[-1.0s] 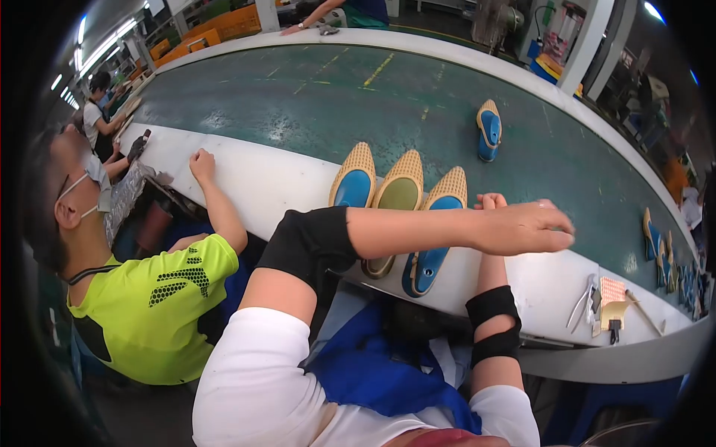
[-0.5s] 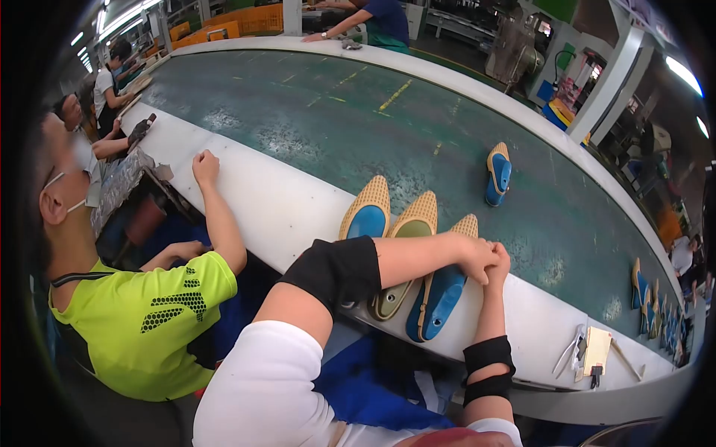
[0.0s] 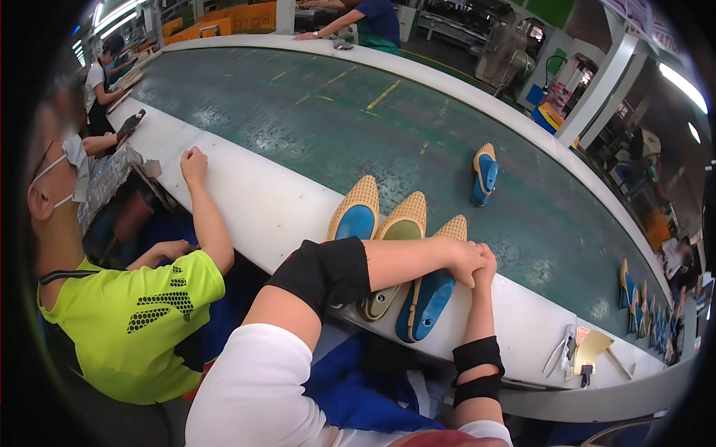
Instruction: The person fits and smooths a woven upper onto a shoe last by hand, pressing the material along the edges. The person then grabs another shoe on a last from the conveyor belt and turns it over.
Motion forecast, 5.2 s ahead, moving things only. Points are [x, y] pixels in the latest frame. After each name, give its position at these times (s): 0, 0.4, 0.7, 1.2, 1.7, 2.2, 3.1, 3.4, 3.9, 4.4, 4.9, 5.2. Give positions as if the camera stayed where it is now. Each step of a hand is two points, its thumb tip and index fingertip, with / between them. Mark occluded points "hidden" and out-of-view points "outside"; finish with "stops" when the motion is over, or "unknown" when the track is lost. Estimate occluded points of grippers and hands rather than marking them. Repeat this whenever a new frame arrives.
left hand: [470, 285]/[480, 265] [468, 287]/[472, 267] [470, 285]/[473, 265] [473, 291]/[476, 271] [476, 291]/[479, 271] [480, 294]/[482, 275] [481, 295]/[483, 274] [483, 296]/[484, 277] [483, 295]/[484, 280] [485, 294]/[488, 275] stops

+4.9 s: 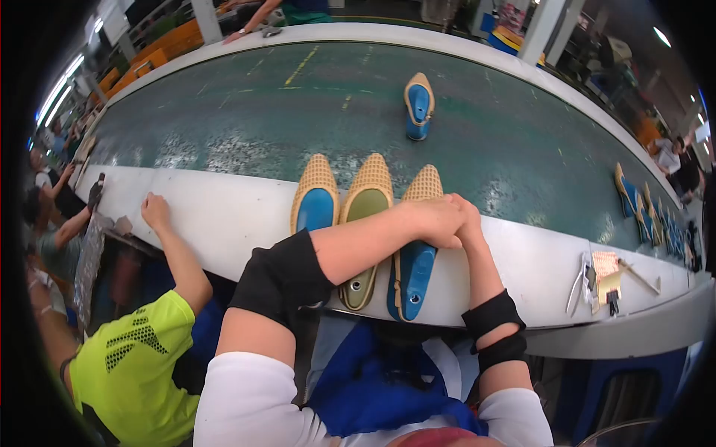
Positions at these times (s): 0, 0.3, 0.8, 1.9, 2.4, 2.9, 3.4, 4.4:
tan woven shoe on a blue last: [418, 105] [418, 105] [418, 105] [418, 105] [418, 105] [397, 102] [412, 111] [479, 207]
left hand: [456, 246]/[456, 225] [456, 242]/[455, 221] [452, 246]/[450, 220] [458, 246]/[459, 228] [488, 222]/[482, 175] [478, 170]/[454, 148] [455, 158]/[440, 144] [435, 124]/[463, 139]
right hand: [442, 210]/[451, 206] [444, 209]/[447, 205] [444, 207]/[448, 206] [420, 188]/[423, 179] [414, 152]/[418, 148] [381, 118]/[411, 103] [426, 107]/[422, 110] [520, 262]/[488, 241]

